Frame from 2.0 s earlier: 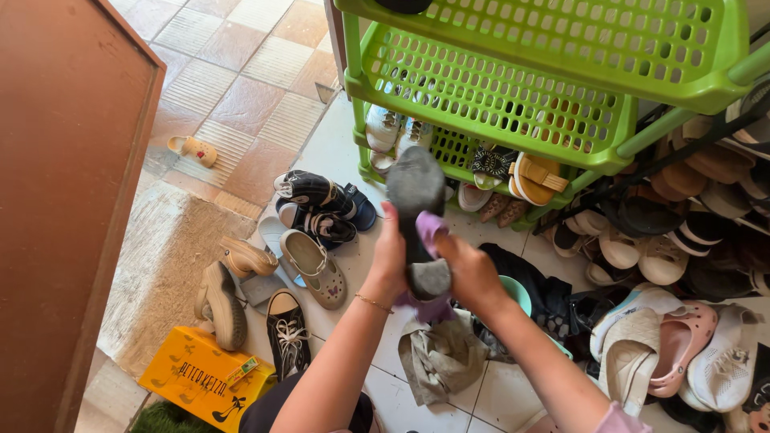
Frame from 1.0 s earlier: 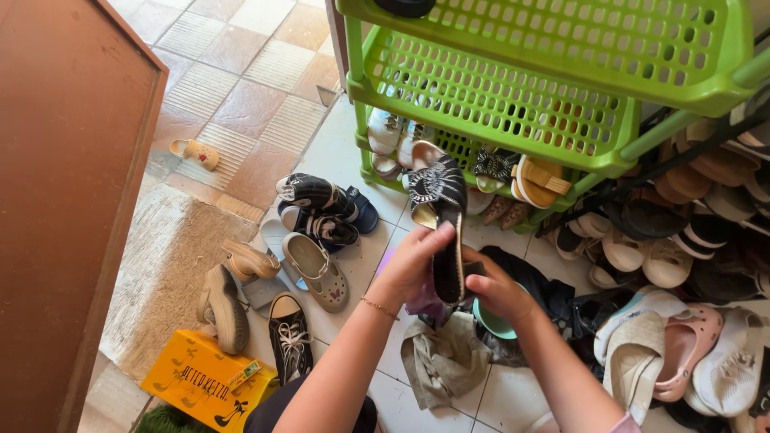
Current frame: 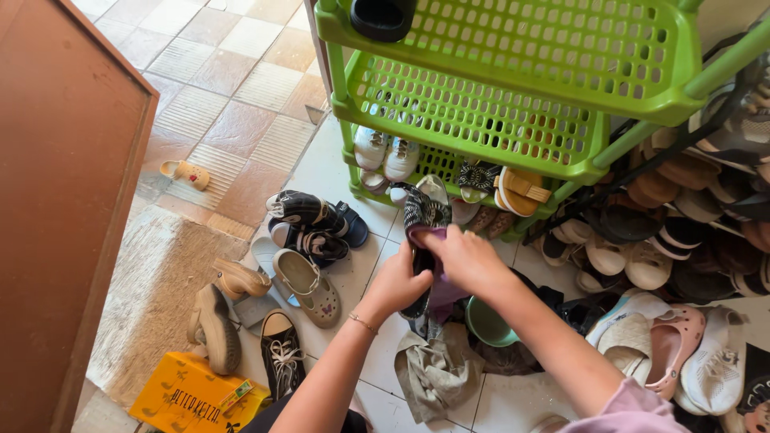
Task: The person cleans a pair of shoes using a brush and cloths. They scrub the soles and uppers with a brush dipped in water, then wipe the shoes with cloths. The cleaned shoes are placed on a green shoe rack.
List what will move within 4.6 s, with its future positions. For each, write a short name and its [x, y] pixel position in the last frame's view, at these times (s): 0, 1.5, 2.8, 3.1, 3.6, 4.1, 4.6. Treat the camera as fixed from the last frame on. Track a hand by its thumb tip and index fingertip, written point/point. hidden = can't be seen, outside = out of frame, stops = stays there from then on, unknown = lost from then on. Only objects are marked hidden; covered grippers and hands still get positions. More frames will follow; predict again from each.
black heeled sandal with patterned bow: [426, 235] [380, 200] [424, 251] [436, 257] [433, 254] [447, 250] [448, 223]
purple cloth: [443, 274] [402, 293] [451, 290] [481, 248] [476, 252] [489, 248] [379, 281]
left hand: [427, 273]/[412, 247] [362, 218]/[393, 223] [417, 284]/[403, 262] [426, 291]/[413, 269] [430, 286]/[419, 270] [441, 290]/[425, 269] [445, 247]/[447, 244]
right hand: [446, 262]/[420, 236] [407, 309]/[382, 273] [455, 218]/[458, 186] [467, 201]/[464, 199] [487, 223]/[480, 225] [476, 197]/[474, 188] [470, 234]/[447, 234]

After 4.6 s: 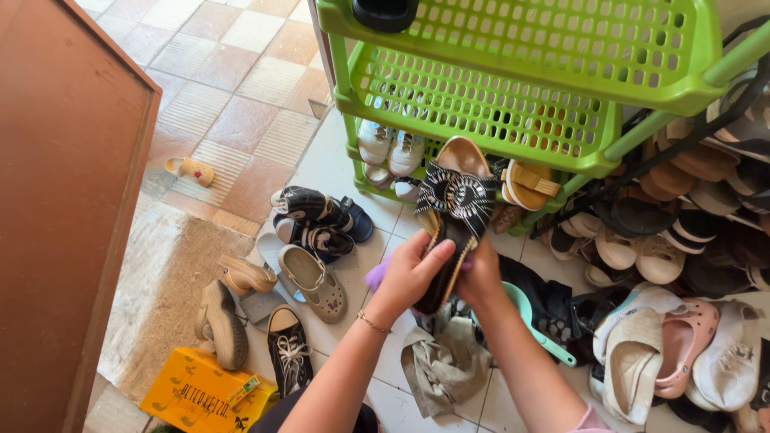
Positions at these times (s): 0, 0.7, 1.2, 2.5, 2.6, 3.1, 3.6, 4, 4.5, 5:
black heeled sandal with patterned bow: [454, 216] [402, 193] [372, 195] [458, 214] [452, 199] [451, 168] [438, 169] [446, 169] [466, 172] [475, 176]
purple cloth: [383, 275] [433, 288] [412, 311] [433, 319] stops
left hand: [451, 242]/[453, 238] [390, 214]/[410, 229] [358, 204]/[377, 223] [417, 261]/[415, 243] [417, 264]/[416, 245] [407, 272]/[409, 254] [405, 275]/[408, 258] [406, 277]/[410, 258] [407, 278]/[412, 258] [413, 281]/[416, 261]
right hand: [476, 227]/[453, 227] [468, 257]/[449, 249] [423, 329]/[425, 309] [479, 251]/[479, 242] [472, 235]/[476, 225] [455, 179]/[463, 178] [436, 181]/[437, 179] [449, 184]/[447, 180] [469, 182]/[466, 179] [478, 189]/[478, 188]

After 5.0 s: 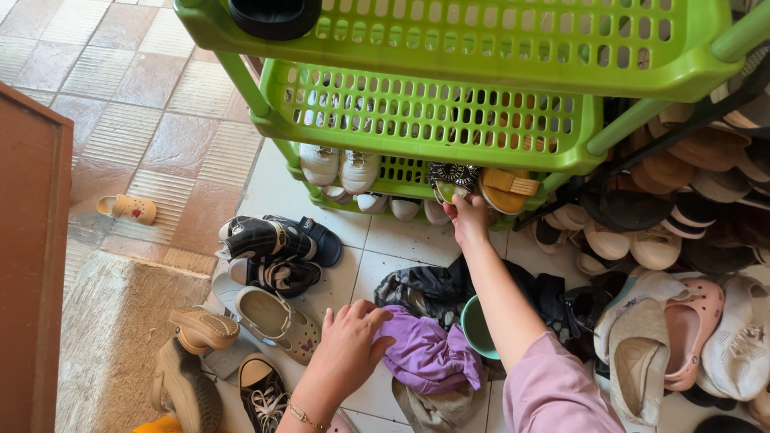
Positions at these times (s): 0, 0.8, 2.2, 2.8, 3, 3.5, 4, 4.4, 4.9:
white knit sneaker with blue-striped sole: [739, 339] [739, 339] [715, 316] outside [666, 338] [505, 379] [389, 366] [383, 340] [382, 325]
left hand: [390, 341]/[390, 313] [364, 249]/[379, 229] [473, 343]/[471, 333] [507, 376]/[510, 343] [551, 419]/[560, 351] [484, 410]/[457, 358] [383, 333]/[389, 325] [354, 319]/[373, 314] [352, 313]/[370, 312]
right hand: [456, 195]/[455, 193] [420, 320]/[402, 260] [703, 351]/[697, 357] outside [761, 358]/[735, 351] [521, 306]/[534, 319] [464, 275]/[462, 278] [465, 328]/[463, 303] [465, 324]/[462, 322]

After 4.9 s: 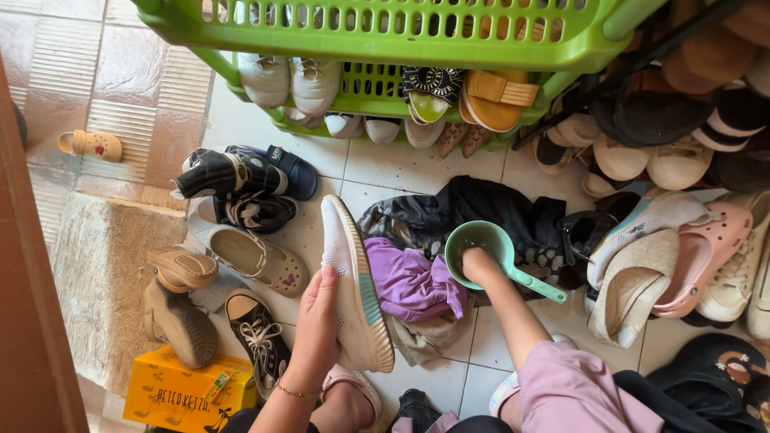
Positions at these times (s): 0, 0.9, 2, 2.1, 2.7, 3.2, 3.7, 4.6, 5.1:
purple cloth: [413, 281] [413, 281] [235, 365] [250, 361] [271, 354] stops
white knit sneaker with blue-striped sole: [355, 286] [340, 274] [307, 265] [307, 265] [309, 269] [345, 266] [375, 262] [375, 255] [362, 252]
small dark scrub brush: hidden hidden [404, 272] [404, 272] [404, 272] [456, 263] [478, 258] [408, 337] [466, 268]
left hand: [326, 271]/[348, 267] [310, 259]/[334, 251] [267, 258]/[296, 246] [268, 260]/[295, 247] [277, 258]/[301, 249] [315, 248]/[338, 241] [349, 244]/[370, 238] [348, 237]/[369, 232] [331, 239]/[352, 231]
right hand: [468, 260]/[465, 258] [465, 266]/[464, 263] [310, 374]/[300, 355] [338, 328]/[337, 302] [417, 271]/[421, 252] [467, 262]/[458, 248] [491, 255]/[479, 242] [405, 326]/[401, 309] [476, 252]/[476, 247]

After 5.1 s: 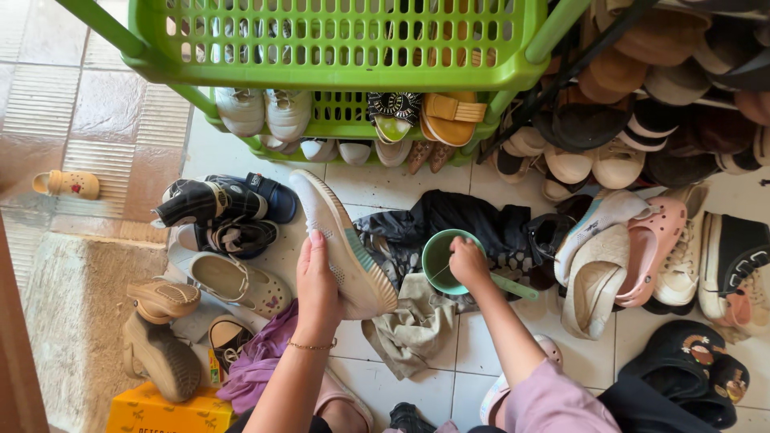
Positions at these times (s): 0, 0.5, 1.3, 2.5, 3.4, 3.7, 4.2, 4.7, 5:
white knit sneaker with blue-striped sole: [344, 248] [348, 242] [343, 243] [360, 244] [365, 252] [368, 262] [370, 255] [383, 255] [395, 255]
small dark scrub brush: [445, 267] [447, 264] [451, 260] [447, 253] [468, 243] [469, 256] [484, 267] [493, 273] [485, 258]
left hand: [314, 235]/[334, 229] [317, 230]/[336, 226] [314, 231]/[333, 225] [331, 230]/[352, 223] [332, 242]/[356, 235] [335, 239]/[356, 234] [340, 239]/[362, 230] [352, 238]/[374, 236] [361, 239]/[382, 231]
right hand: [454, 253]/[454, 248] [372, 351]/[355, 337] [455, 258]/[453, 257] [450, 257]/[456, 239] [467, 252]/[483, 223] [467, 266]/[483, 237] [489, 279]/[494, 252] [491, 281]/[504, 258] [494, 251]/[487, 223]

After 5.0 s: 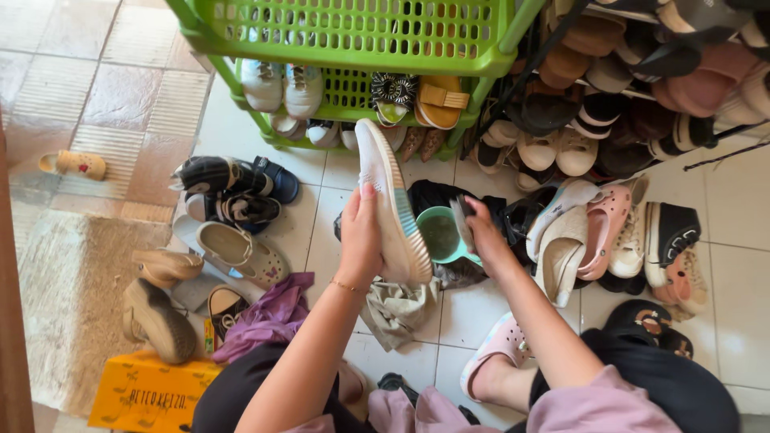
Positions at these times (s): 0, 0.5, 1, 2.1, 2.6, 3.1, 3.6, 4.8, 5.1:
white knit sneaker with blue-striped sole: [392, 204] [380, 180] [387, 181] [435, 251] [428, 255] [423, 267] [412, 267] [431, 255] [431, 255]
small dark scrub brush: [463, 221] [427, 224] [433, 217] [433, 176] [435, 176] [442, 217] [436, 265] [466, 189] [462, 191]
left hand: [366, 188]/[382, 187] [382, 183]/[386, 171] [383, 177]/[393, 168] [425, 227]/[436, 220] [424, 234]/[431, 232] [423, 242]/[428, 246] [406, 233]/[417, 228] [427, 241]/[437, 235] [455, 259]/[409, 202]
right hand: [471, 223]/[465, 203] [432, 238]/[433, 198] [436, 234]/[440, 197] [437, 191]/[439, 155] [435, 194]/[438, 161] [444, 233]/[446, 203] [441, 281]/[435, 246] [460, 205]/[465, 167] [445, 207]/[468, 165]

